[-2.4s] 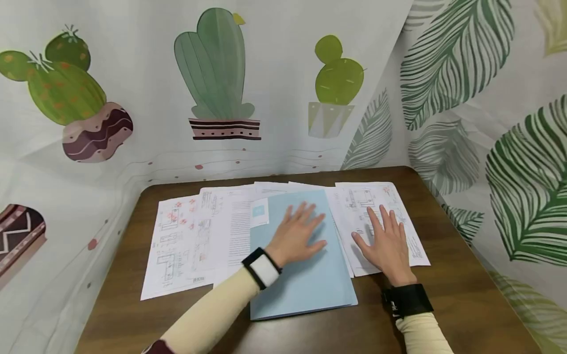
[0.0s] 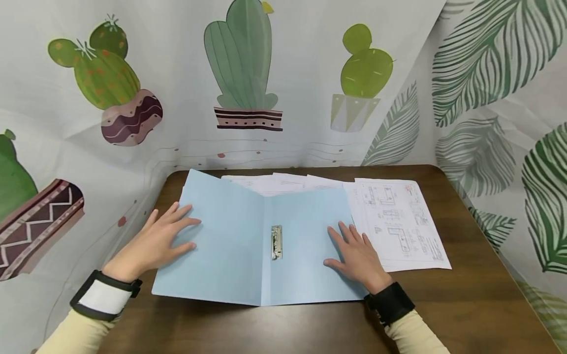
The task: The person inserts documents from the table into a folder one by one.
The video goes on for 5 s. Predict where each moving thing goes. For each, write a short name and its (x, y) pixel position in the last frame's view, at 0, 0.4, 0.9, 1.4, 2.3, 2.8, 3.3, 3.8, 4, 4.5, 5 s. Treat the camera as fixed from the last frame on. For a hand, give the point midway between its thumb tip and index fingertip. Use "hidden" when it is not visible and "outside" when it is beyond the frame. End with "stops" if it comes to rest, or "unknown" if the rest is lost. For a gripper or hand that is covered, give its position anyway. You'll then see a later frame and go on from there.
left hand: (195, 235) (202, 248) (256, 249) (264, 252) stops
right hand: (323, 245) (324, 250) (324, 250) (323, 250) (274, 240) (272, 240) (270, 241) (261, 244) (263, 231) (268, 216) (269, 217)

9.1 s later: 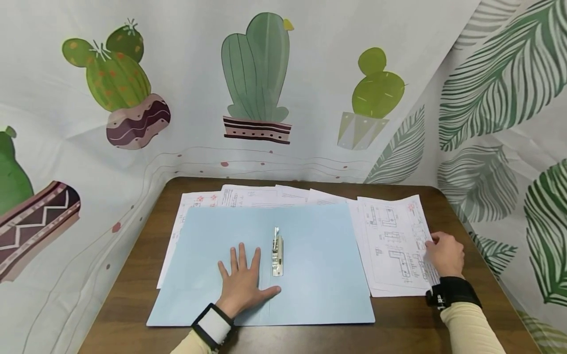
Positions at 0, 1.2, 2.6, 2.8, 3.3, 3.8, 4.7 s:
technical drawing sheet with red stamp: (398, 245) (419, 229) (431, 210) (421, 211) (391, 223) (378, 229) (352, 238)
right hand: (427, 239) (456, 224) (466, 212) (455, 213) (422, 222) (406, 225) (380, 232)

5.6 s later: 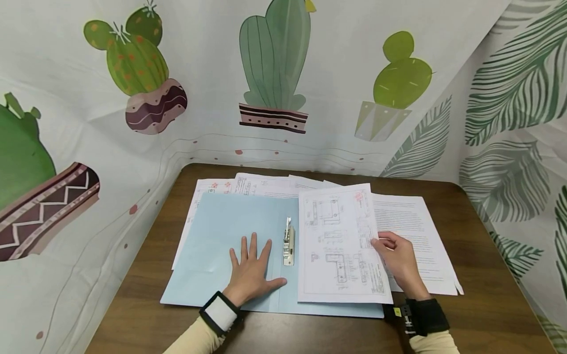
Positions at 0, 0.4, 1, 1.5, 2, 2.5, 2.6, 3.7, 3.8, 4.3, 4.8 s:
technical drawing sheet with red stamp: (340, 244) (336, 246) (332, 249) (330, 249) (329, 249) stops
right hand: (368, 236) (363, 239) (359, 241) (357, 242) (356, 242) (356, 242) (356, 242) (355, 243) (355, 243) (355, 244) (359, 246)

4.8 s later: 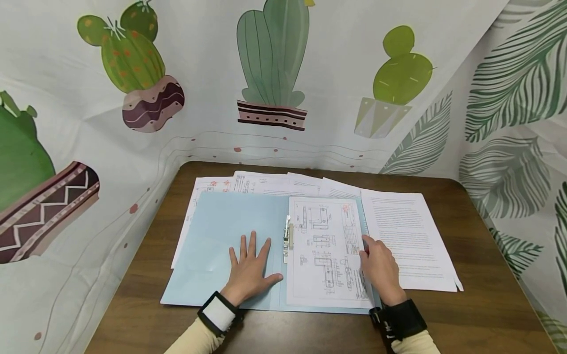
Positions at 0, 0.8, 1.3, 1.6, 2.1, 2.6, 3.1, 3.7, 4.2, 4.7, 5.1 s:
right hand: (358, 244) (357, 244) (363, 238) (384, 224) (424, 214) (439, 223) (433, 228) (425, 232) stops

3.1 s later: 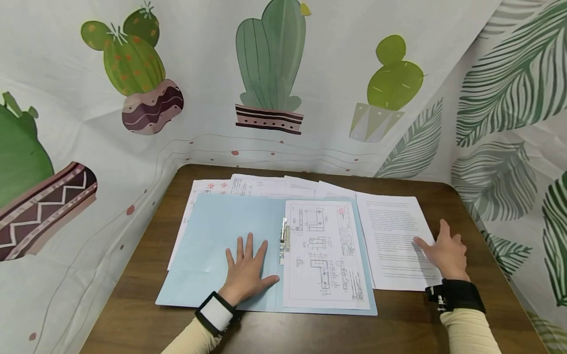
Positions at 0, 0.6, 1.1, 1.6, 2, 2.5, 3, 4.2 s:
right hand: (426, 230) (418, 234) (415, 235) (415, 235) (415, 232) (418, 230) (424, 232) (431, 235)

